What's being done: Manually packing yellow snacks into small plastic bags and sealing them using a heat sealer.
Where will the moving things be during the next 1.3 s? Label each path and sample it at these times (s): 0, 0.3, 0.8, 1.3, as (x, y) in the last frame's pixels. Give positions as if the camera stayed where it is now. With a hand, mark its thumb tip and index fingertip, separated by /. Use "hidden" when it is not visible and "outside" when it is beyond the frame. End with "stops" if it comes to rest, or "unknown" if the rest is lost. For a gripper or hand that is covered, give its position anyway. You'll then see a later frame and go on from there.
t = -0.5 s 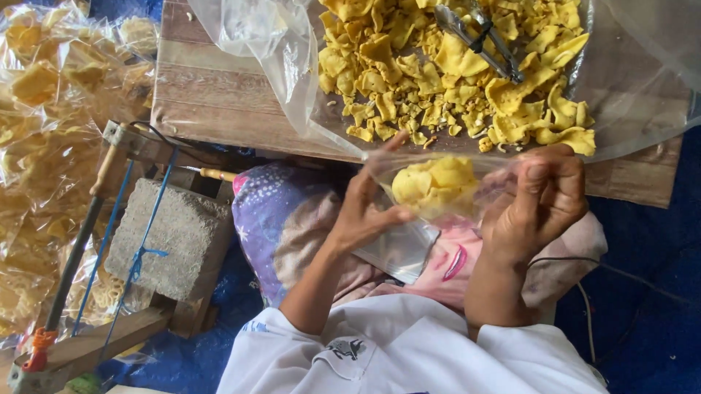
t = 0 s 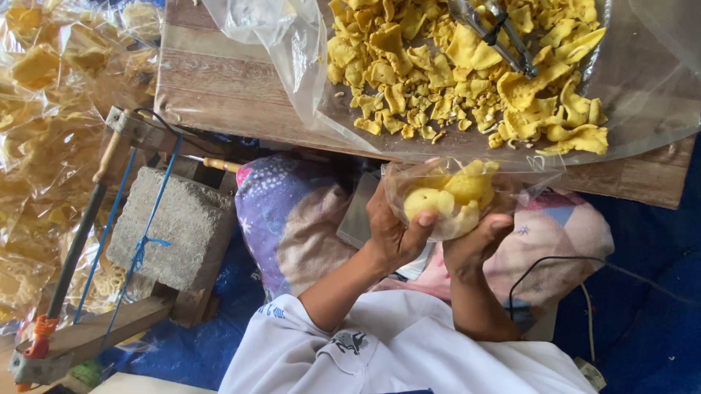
small clear plastic bag of yellow snacks: (450, 197) (422, 205) (213, 146) hidden
left hand: (432, 219)/(432, 171) (400, 223)/(400, 176) (400, 249)/(396, 223) (409, 291)/(405, 278)
right hand: (505, 222)/(482, 179) (457, 239)/(455, 177) (225, 181)/(214, 129) (196, 233)/(190, 227)

